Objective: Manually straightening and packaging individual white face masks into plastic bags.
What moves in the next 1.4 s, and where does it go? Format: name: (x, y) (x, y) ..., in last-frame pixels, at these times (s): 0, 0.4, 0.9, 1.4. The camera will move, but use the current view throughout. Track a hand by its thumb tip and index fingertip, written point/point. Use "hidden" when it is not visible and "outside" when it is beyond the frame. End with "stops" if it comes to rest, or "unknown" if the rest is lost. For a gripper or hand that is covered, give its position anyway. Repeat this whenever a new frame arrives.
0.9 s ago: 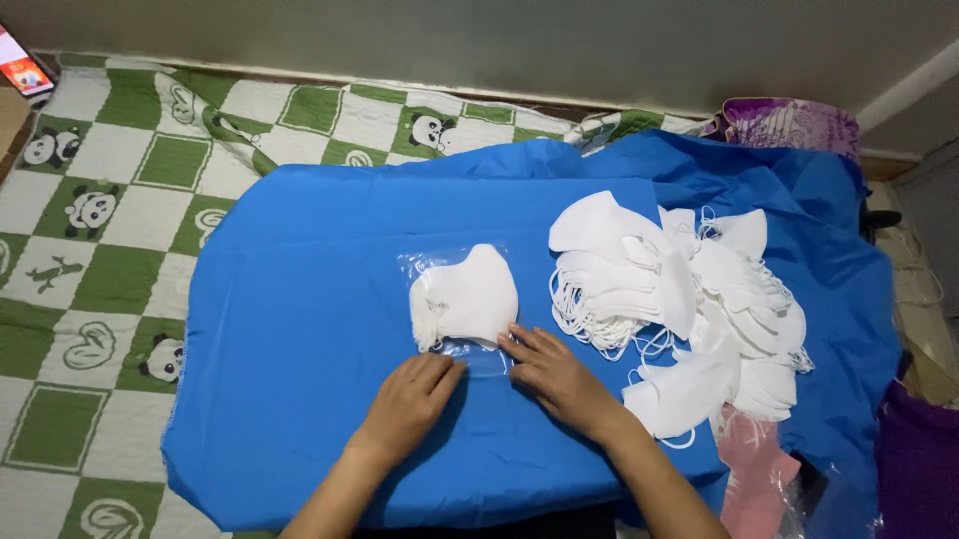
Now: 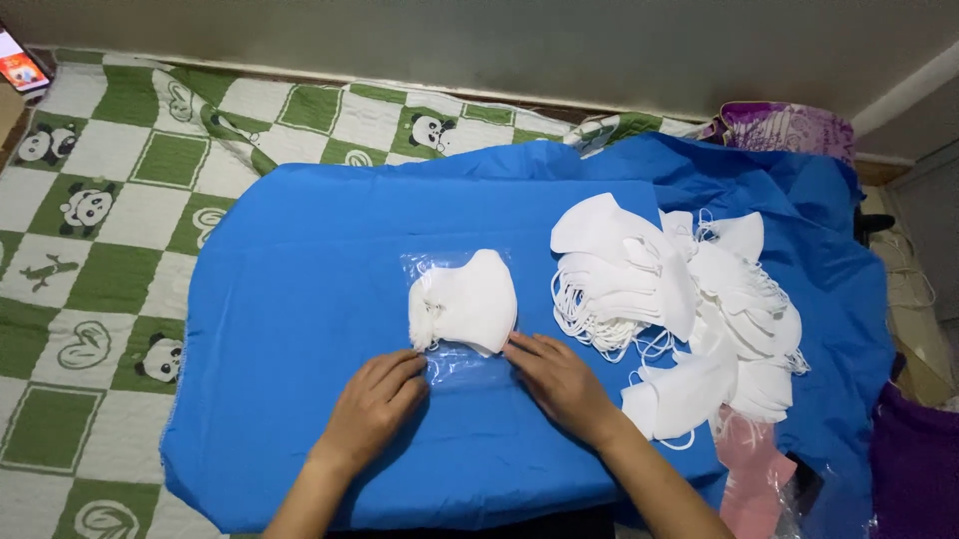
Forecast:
left hand: (425, 391)/(421, 380) (416, 366)/(409, 362) (412, 342)/(405, 352) (419, 340)/(399, 345)
right hand: (516, 380)/(508, 354) (520, 354)/(518, 348) (512, 330)/(513, 333) (511, 330)/(512, 330)

